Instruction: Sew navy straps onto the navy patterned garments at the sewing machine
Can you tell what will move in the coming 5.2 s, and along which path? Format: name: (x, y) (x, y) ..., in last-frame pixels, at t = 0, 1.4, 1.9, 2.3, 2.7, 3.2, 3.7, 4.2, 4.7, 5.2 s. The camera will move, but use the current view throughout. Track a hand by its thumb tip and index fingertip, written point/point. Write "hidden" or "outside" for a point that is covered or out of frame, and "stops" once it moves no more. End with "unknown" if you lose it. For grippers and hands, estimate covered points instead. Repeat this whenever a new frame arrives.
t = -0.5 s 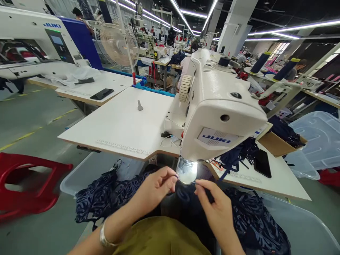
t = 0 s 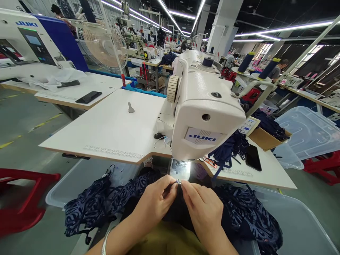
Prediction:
navy patterned garment: (180, 205) (182, 214) (179, 209) (181, 213) (183, 214) (183, 209) (183, 209) (182, 196) (184, 188) (189, 189)
left hand: (175, 187)/(176, 191) (178, 197)/(179, 199) (175, 192)/(177, 193) (182, 196)/(183, 195) (184, 201)/(185, 201) (184, 202)/(185, 198) (184, 203)/(188, 196) (179, 177)/(179, 174) (175, 187)/(187, 181) (185, 182)/(187, 170)
right hand: (186, 190)/(182, 183) (186, 199)/(183, 195) (186, 197)/(185, 203) (185, 193)/(184, 199) (187, 193)/(181, 194) (191, 199)/(190, 202) (193, 201)/(191, 204) (186, 175)/(182, 173) (191, 163)/(190, 165) (189, 158)/(184, 159)

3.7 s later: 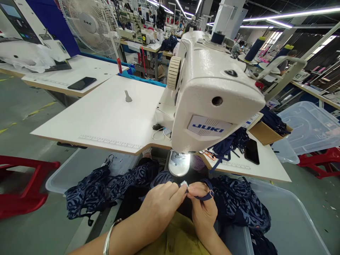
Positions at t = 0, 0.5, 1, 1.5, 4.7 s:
navy patterned garment: (182, 200) (182, 188) (184, 179) (187, 180) (233, 200)
left hand: (183, 195)/(187, 188) (178, 169)/(178, 166) (174, 179)/(186, 173) (184, 174)/(186, 163) (162, 181)/(163, 177)
right hand: (191, 192)/(189, 196) (185, 167)/(181, 165) (191, 155)/(190, 158) (188, 150)/(183, 151) (243, 187)/(240, 189)

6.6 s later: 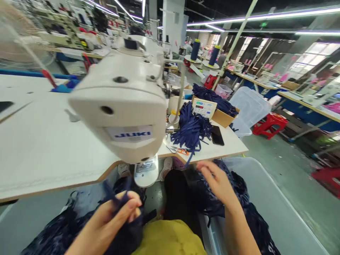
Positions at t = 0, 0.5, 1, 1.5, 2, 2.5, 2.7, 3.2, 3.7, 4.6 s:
navy patterned garment: (154, 216) (150, 223) (157, 205) (156, 193) (155, 193) (155, 191) (155, 190) (153, 189) (158, 187) (150, 195)
right hand: (205, 173)/(198, 166) (160, 210)/(158, 209) (157, 188)/(156, 190) (159, 170)/(162, 171) (156, 165)/(153, 168) (155, 162)/(155, 170) (156, 162)/(155, 169) (156, 161)/(157, 169) (161, 168)/(162, 172) (152, 171)/(156, 169)

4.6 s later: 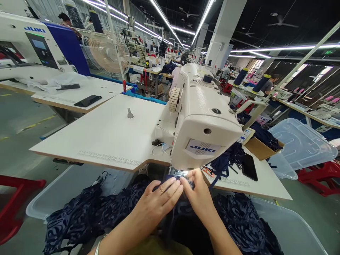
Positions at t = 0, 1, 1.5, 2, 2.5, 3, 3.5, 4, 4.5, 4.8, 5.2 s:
navy patterned garment: (180, 202) (180, 197) (176, 191) (178, 190) (182, 214) (177, 199) (181, 200) (179, 208) (182, 204) stops
navy strap: hidden hidden hidden hidden hidden hidden (209, 152) (203, 166) stops
left hand: (173, 200)/(183, 190) (164, 196)/(171, 180) (64, 154)/(69, 154) (138, 171)/(142, 181) (185, 211)/(179, 218) (179, 187)/(181, 184) (183, 195)/(185, 185) (168, 200)/(184, 191) (173, 201)/(186, 194) (173, 201)/(185, 192) (175, 198)/(188, 191)
right hand: (184, 178)/(186, 178) (189, 173)/(190, 176) (187, 171)/(189, 176) (191, 171)/(189, 171) (204, 167)/(201, 169) unknown

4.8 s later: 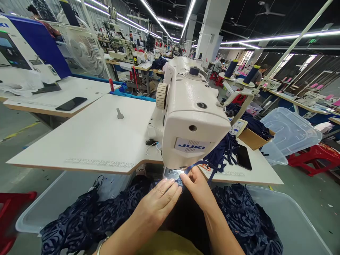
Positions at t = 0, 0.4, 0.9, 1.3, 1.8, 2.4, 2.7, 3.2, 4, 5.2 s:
navy patterned garment: (180, 202) (179, 201) (179, 200) (179, 197) (179, 196) (178, 198) (178, 197) (178, 197) (176, 195) (136, 206)
navy strap: (197, 164) (197, 164) (208, 174) (208, 174) (208, 174) (207, 175) (209, 176) (209, 176) (208, 175) (199, 186)
left hand: (169, 201)/(181, 191) (171, 198)/(183, 189) (177, 193)/(182, 182) (180, 190)/(183, 178) (181, 189)/(182, 178) (180, 189)/(179, 177) (180, 190)/(181, 179) (182, 188)/(183, 177) (176, 192)/(175, 179) unknown
right hand: (182, 175)/(182, 171) (185, 173)/(184, 172) (182, 166)/(181, 168) (180, 164)/(174, 159) (180, 162)/(174, 154) (180, 163)/(173, 157) (182, 165)/(175, 162) (181, 162)/(175, 153) (178, 158)/(175, 149) (238, 167)/(230, 169)

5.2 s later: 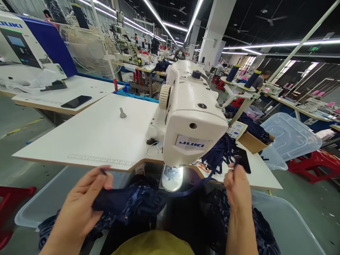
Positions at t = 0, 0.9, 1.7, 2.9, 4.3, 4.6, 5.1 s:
navy patterned garment: (135, 202) (170, 218) (174, 222) (178, 216) (178, 215) (177, 216) (176, 218)
navy strap: (198, 186) (176, 202) (178, 203) (197, 193) (198, 195) (199, 207) (198, 211)
right hand: (236, 168)/(228, 170) (179, 200)/(175, 204) (181, 198)/(177, 200) (184, 196)/(184, 197) (180, 195)/(179, 194) (180, 202)/(181, 202) (179, 204)/(181, 207)

